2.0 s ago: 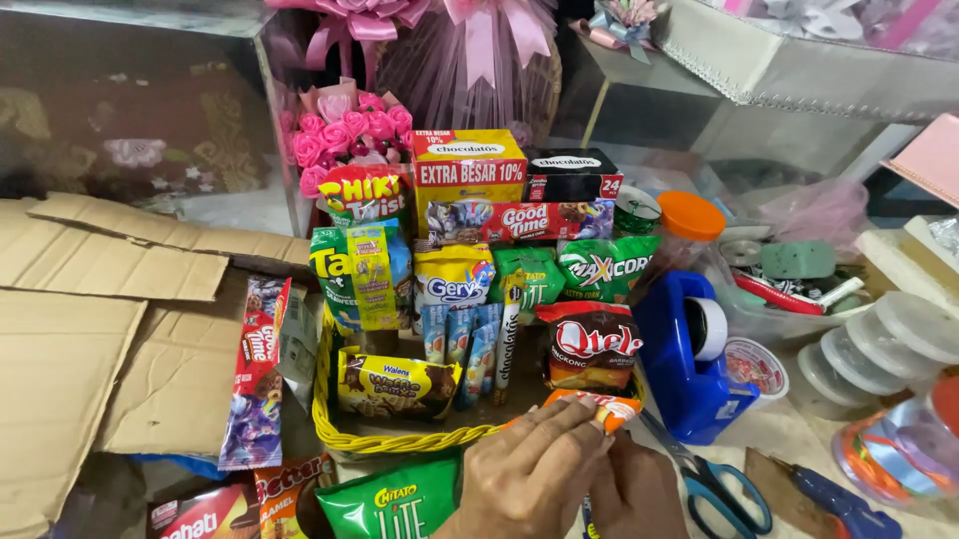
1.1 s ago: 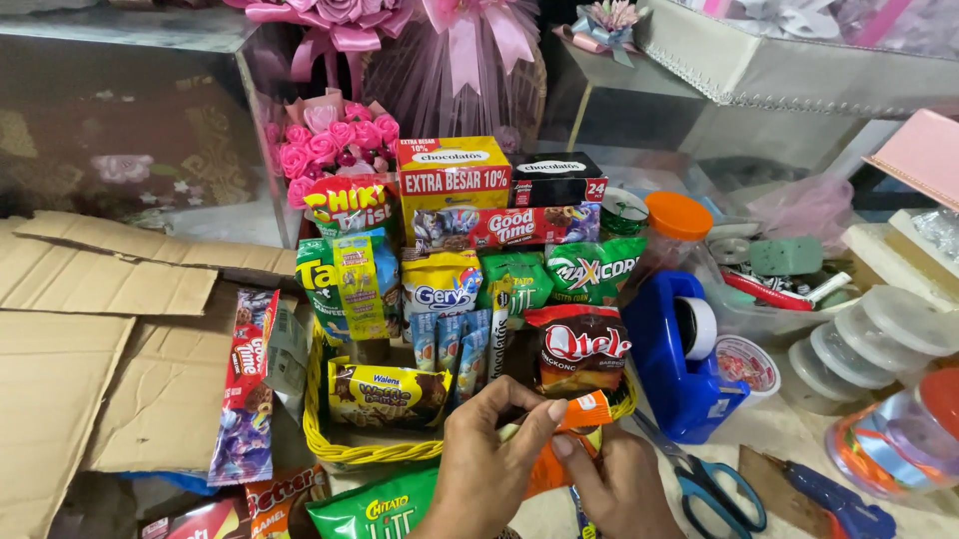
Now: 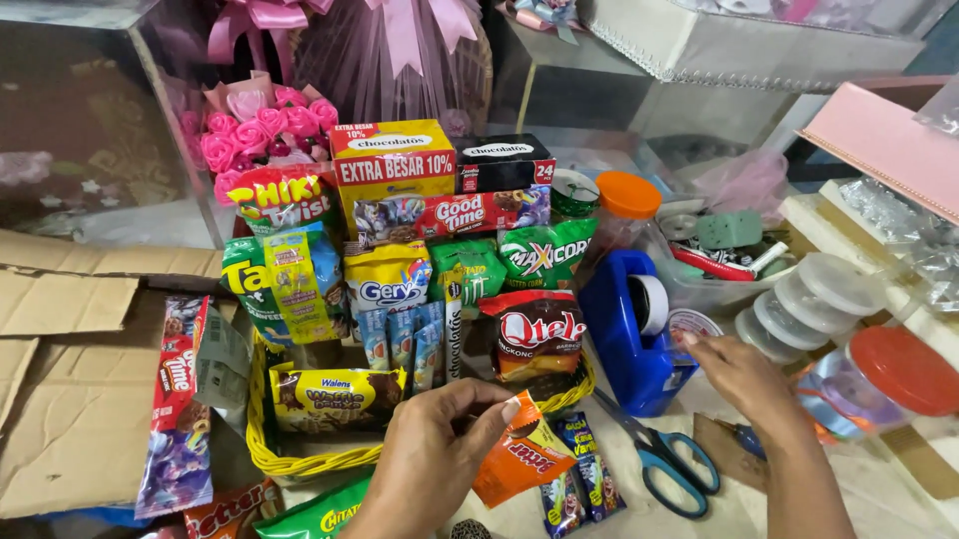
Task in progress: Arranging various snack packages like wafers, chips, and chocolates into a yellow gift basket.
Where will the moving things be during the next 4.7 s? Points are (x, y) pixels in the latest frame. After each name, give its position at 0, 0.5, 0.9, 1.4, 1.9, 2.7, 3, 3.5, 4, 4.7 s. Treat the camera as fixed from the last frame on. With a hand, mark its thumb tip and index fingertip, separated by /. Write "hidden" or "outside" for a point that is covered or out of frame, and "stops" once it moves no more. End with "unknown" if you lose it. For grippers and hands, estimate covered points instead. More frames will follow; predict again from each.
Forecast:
orange Better biscuit packet: (521, 452) (523, 452) (523, 452) (529, 453) (529, 452) (527, 458) (525, 462) (529, 439) (521, 424) (538, 426)
left hand: (508, 415)/(511, 415) (512, 416)/(513, 417) (510, 416)/(513, 417) (514, 420)/(515, 418) (512, 420)/(517, 417) (514, 419)/(518, 419) (516, 424)/(518, 425) (511, 428)/(515, 419) (541, 439)/(517, 420) (542, 427)/(521, 442)
right hand: (691, 339)/(697, 353) (679, 349)/(670, 349) (683, 337)/(681, 356) (694, 373)/(690, 388) (685, 379)/(686, 391) (680, 380)/(676, 397) (672, 413)/(675, 422) (562, 454)/(569, 468) (554, 448)/(550, 441) (554, 458)/(552, 449)

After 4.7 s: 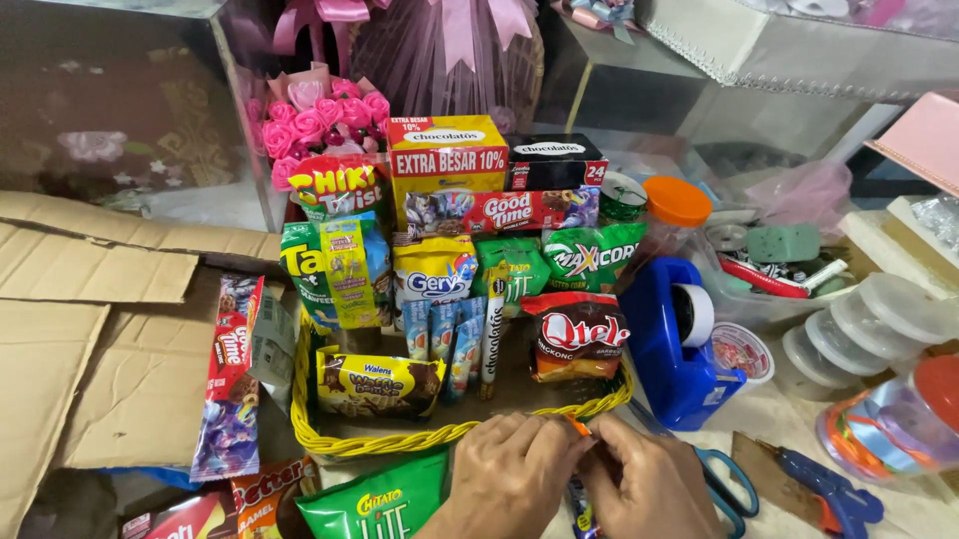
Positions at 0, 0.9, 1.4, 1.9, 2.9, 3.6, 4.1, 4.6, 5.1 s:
orange Better biscuit packet: (577, 430) (613, 427) (601, 439) (595, 439) (595, 439) (596, 440) (596, 443) (596, 442) (591, 436)
left hand: (584, 430)/(562, 444) (573, 428)/(576, 415) (562, 429)/(555, 448) (558, 428)/(547, 444) (556, 429)/(550, 444) (556, 431)/(550, 437) (561, 430)/(553, 440) (560, 430)/(550, 441) (552, 429)/(542, 435)
right hand: (590, 464)/(589, 454) (655, 412)/(631, 402) (763, 363)/(753, 372) (727, 360)/(724, 366) (742, 358)/(735, 380) (737, 392)/(734, 401) (728, 397)/(725, 407) (724, 395)/(725, 417) (701, 451)/(691, 460)

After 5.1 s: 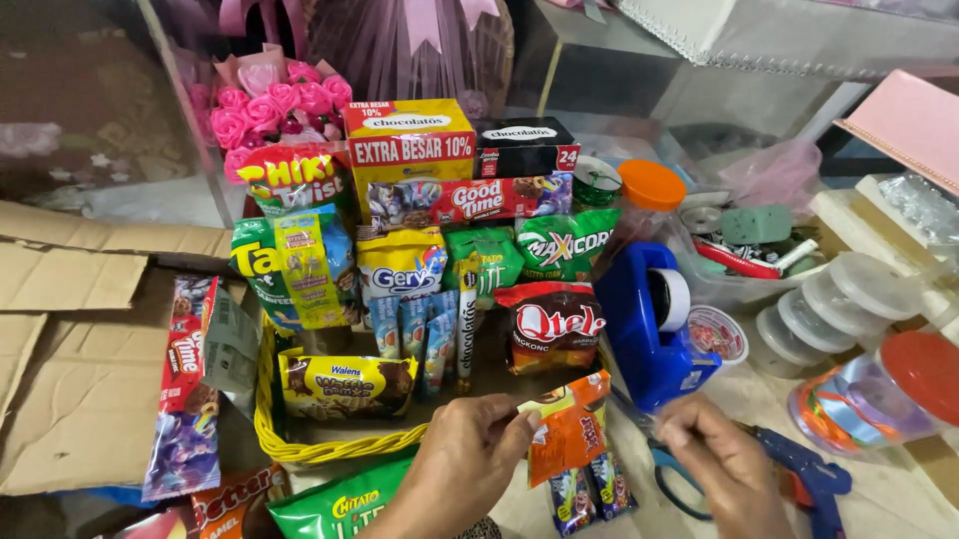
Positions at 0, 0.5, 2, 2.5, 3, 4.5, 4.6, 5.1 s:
orange Better biscuit packet: (566, 428) (572, 415) (581, 408) (578, 404) (549, 420) (564, 461) (565, 448) (567, 472)
left hand: (527, 423)/(517, 429) (531, 445)/(541, 445) (559, 443)/(549, 426) (544, 433)/(534, 432) (521, 404)/(514, 410) (530, 437)/(550, 439) (523, 424)/(549, 420) (555, 458)/(565, 460)
right hand: (676, 436)/(666, 445) (577, 445)/(568, 454) (572, 467)/(561, 442) (567, 449)/(567, 432) (636, 435)/(618, 440) (600, 447)/(587, 443) (614, 446)/(588, 420) (603, 458)/(599, 465)

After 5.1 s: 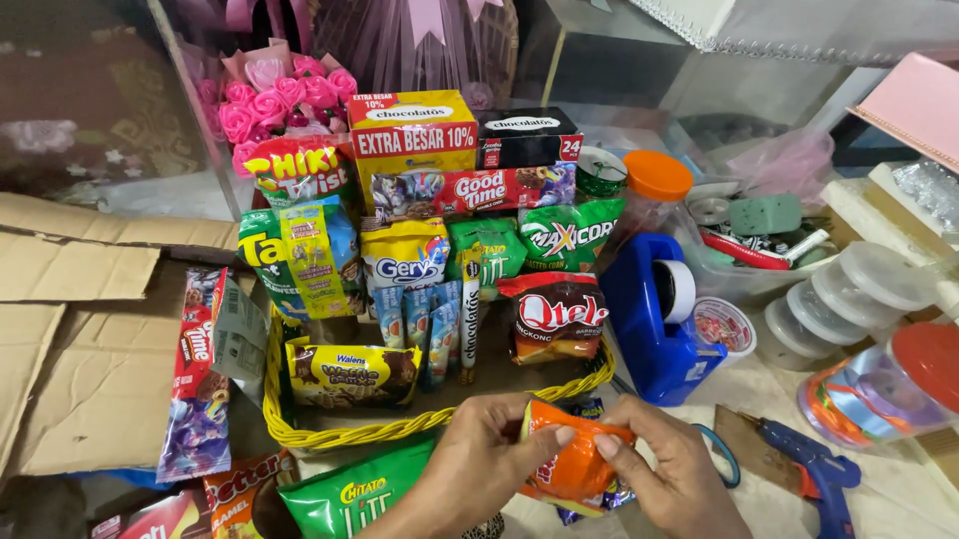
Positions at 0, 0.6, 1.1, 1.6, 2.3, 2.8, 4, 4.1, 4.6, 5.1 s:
orange Better biscuit packet: (571, 455) (579, 456) (589, 480) (591, 488) (581, 491) (576, 478) stops
left hand: (559, 441)/(568, 443) (557, 440)/(569, 423) (563, 460)/(568, 438) (555, 466)/(570, 464) (574, 484)/(580, 467) (565, 473)/(570, 452) (561, 465)/(563, 454) stops
right hand: (607, 442)/(603, 449) (612, 442)/(589, 429) (619, 461)/(598, 431) (623, 489)/(596, 458) (624, 481)/(584, 451) (619, 456)/(615, 460) (703, 323)/(694, 331) (705, 323)/(695, 335) (729, 365)/(718, 374) (709, 376)/(707, 382)

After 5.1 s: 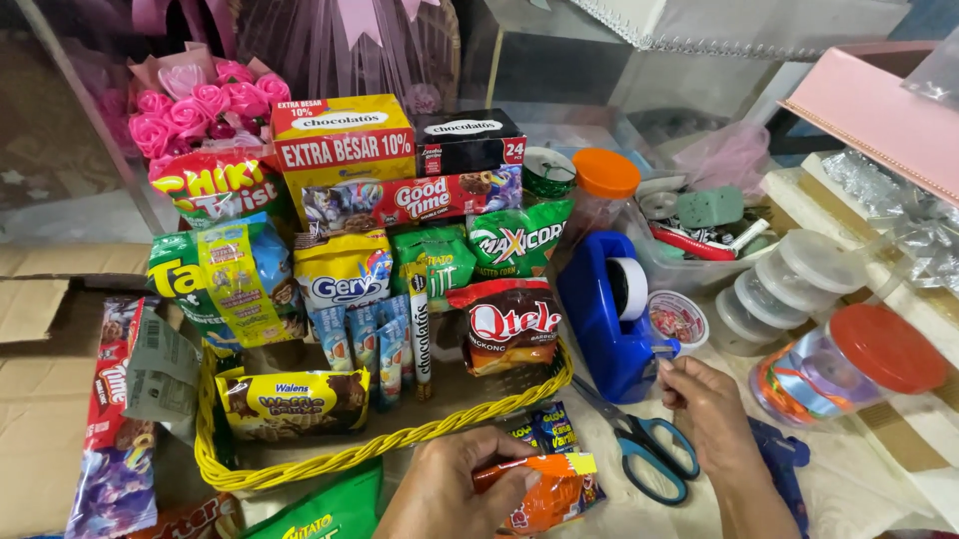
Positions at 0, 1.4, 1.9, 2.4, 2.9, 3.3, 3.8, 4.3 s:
orange Better biscuit packet: (544, 491) (534, 453) hidden hidden hidden (539, 465) (534, 456) (556, 465)
left hand: (520, 480)/(523, 470) (515, 482)/(515, 449) (522, 492)/(543, 428) (528, 483)/(547, 429) (551, 494)/(558, 437) (512, 482)/(547, 428) (514, 480)/(509, 405) (526, 465)/(534, 432)
right hand: (666, 371)/(664, 378) (584, 455)/(580, 481) (563, 466)/(543, 452) (559, 471)/(541, 443) (565, 448)/(563, 440) (553, 435)/(554, 416) (559, 431)/(554, 433) (586, 425)/(584, 429)

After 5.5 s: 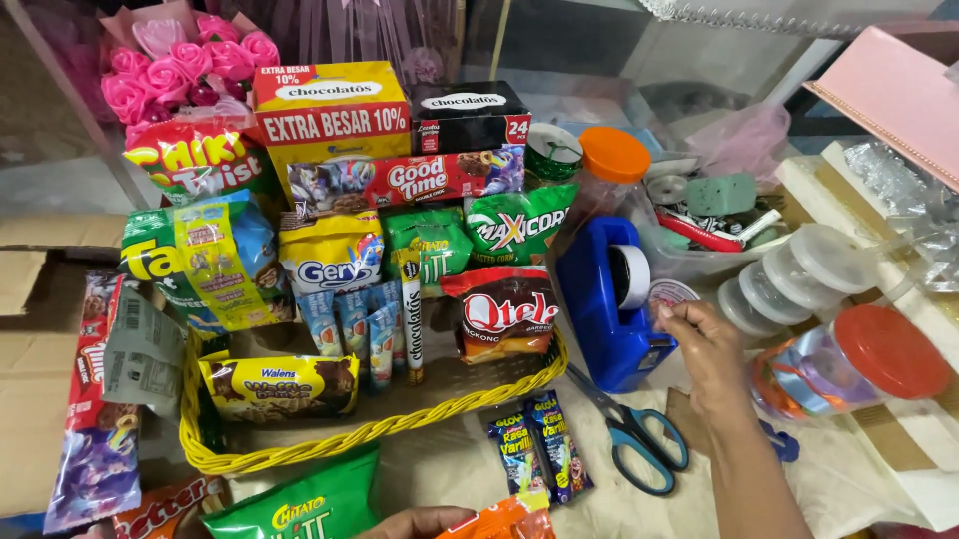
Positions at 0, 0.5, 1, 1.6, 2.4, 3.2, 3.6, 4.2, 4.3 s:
orange Better biscuit packet: hidden hidden (511, 521) (502, 522) (498, 521) (459, 497) (455, 491) stops
right hand: (663, 318)/(657, 326) (670, 354)/(664, 367) (658, 361)/(653, 372) (657, 360)/(656, 375) (661, 365)/(656, 384) outside (456, 534)/(462, 534) outside/(451, 534) outside/(450, 533)

